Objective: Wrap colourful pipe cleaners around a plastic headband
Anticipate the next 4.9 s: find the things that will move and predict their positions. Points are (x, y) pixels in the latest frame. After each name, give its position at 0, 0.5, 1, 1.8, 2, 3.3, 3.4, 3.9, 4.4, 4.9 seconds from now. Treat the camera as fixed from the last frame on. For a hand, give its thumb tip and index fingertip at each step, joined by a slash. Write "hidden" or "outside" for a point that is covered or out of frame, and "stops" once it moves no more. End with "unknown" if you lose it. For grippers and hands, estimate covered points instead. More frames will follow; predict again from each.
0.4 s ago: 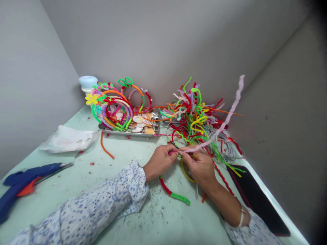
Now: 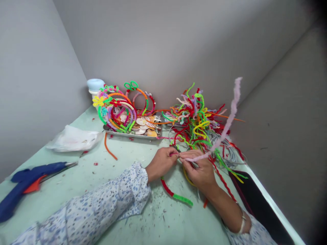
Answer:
pale pink pipe cleaner: (226, 129) (203, 147) (192, 191) (177, 197) (177, 198) (168, 205) stops
right hand: (183, 160)/(180, 158) (182, 163)/(178, 161) (183, 164)/(176, 163) (182, 164)/(174, 163) (183, 164)/(174, 163) (183, 160)/(180, 155) (184, 160)/(180, 155) (182, 159)/(180, 155) (182, 158)/(181, 159) (183, 159)/(181, 160)

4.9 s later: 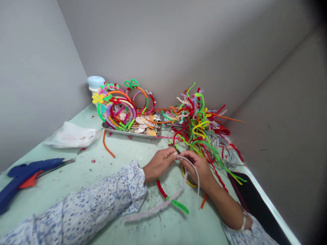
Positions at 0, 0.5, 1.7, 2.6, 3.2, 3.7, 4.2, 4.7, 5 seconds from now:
plastic headband partly wrapped in green and red: (161, 190) (158, 189) (158, 189) (165, 184) (166, 182) (166, 175) (167, 186) (166, 191) (166, 191)
pale pink pipe cleaner: (166, 203) (171, 196) (177, 196) (193, 179) (204, 178) (201, 173) (205, 177) (206, 185) (206, 186)
left hand: (178, 154)/(174, 162) (180, 156)/(175, 163) (180, 157)/(176, 164) (174, 148)/(173, 155) (172, 145)/(172, 151) (165, 139)/(167, 144) (176, 148)/(177, 155) (178, 152)/(177, 161) (178, 152)/(177, 161)
right hand: (181, 158)/(179, 159) (183, 159)/(180, 158) (183, 156)/(184, 154) (189, 161)/(183, 151) (194, 165)/(195, 170) (201, 174)/(205, 181) (195, 154)/(190, 150) (186, 158)/(180, 157) (185, 162)/(180, 159)

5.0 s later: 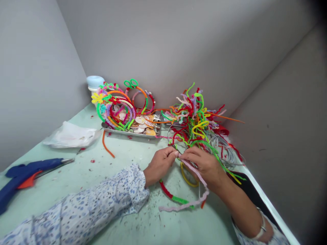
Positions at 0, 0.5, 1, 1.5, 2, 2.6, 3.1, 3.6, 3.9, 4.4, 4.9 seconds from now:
plastic headband partly wrapped in green and red: (166, 191) (165, 190) (164, 192) (164, 194) (164, 193) (163, 189) (165, 191) (163, 192) (160, 189) (155, 185) (150, 180)
pale pink pipe cleaner: (205, 186) (203, 189) (205, 193) (202, 196) (202, 196) (200, 180) (194, 192) (190, 203) (197, 198) (203, 190) (205, 188)
left hand: (178, 152)/(177, 161) (178, 152)/(176, 161) (179, 155)/(178, 163) (180, 156)/(178, 163) (181, 158)/(181, 157) (176, 150)/(177, 155) (178, 151)/(177, 157) (179, 152)/(175, 158) (181, 153)/(175, 160) (182, 156)/(176, 162) (182, 158)/(177, 164)
right hand: (185, 162)/(179, 159) (184, 161)/(180, 161) (183, 159)/(181, 155) (184, 161)/(181, 159) (184, 159)/(183, 160) (183, 157)/(180, 153) (180, 156)/(179, 155) (182, 157)/(176, 157) (183, 158)/(178, 156) (185, 160)/(179, 159) (187, 162)/(180, 161)

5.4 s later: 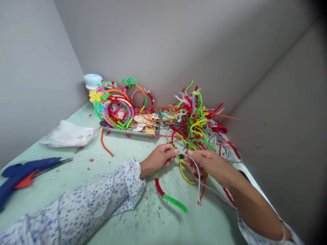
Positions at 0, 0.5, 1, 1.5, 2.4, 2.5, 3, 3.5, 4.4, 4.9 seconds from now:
plastic headband partly wrapped in green and red: (159, 188) (162, 188) (161, 187) (161, 187) (161, 186) (161, 185) (159, 186) (158, 193) (150, 187) (151, 190)
pale pink pipe cleaner: (208, 188) (206, 174) (207, 147) (206, 145) (207, 146) (206, 148) (203, 147) (200, 143) (195, 162) (198, 164)
left hand: (179, 150)/(175, 156) (183, 156)/(180, 158) (181, 156)/(180, 158) (181, 155)/(180, 158) (178, 152)/(176, 156) (177, 152)/(176, 156) (177, 154)/(177, 157) (177, 158)/(176, 160) (168, 152)/(167, 154) (168, 155)/(169, 157)
right hand: (189, 151)/(187, 164) (183, 156)/(182, 162) (183, 150)/(181, 153) (183, 149)/(181, 152) (180, 153)/(178, 155) (179, 154)/(177, 155) (179, 157)/(178, 158) (182, 160)/(188, 141) (170, 155)/(167, 150) (171, 157)/(167, 156)

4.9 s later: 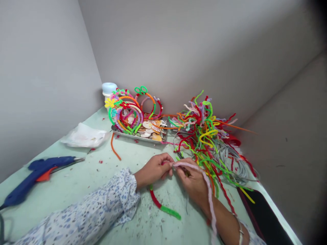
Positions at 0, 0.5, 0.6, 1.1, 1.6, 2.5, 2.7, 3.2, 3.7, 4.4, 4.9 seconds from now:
pale pink pipe cleaner: (206, 178) (205, 180) (205, 180) (200, 195) (205, 191) (184, 213) (184, 213) (185, 212) (186, 215) (192, 215) (200, 212)
right hand: (178, 167)/(174, 165) (178, 167)/(173, 167) (177, 167)/(173, 168) (177, 171)/(171, 168) (178, 168)/(176, 168) (179, 168)/(177, 167) (180, 167)/(177, 167) (179, 168)/(177, 168) (183, 163)/(178, 164) (177, 167)/(176, 164) (181, 169)/(174, 165)

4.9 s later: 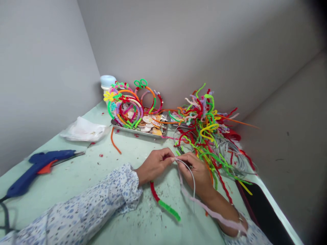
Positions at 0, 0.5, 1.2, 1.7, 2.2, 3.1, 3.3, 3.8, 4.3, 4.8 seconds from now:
pale pink pipe cleaner: (199, 203) (192, 190) (189, 193) (190, 189) (187, 183) (189, 142) (185, 143) (189, 144) (193, 145) (194, 147)
right hand: (181, 162)/(175, 158) (180, 164)/(173, 160) (181, 163)/(176, 160) (181, 162)/(177, 153) (183, 159)/(179, 148) (186, 156)/(183, 144) (191, 152)/(182, 147) (181, 157)/(176, 155) (180, 159)/(176, 157) (180, 160)/(176, 159)

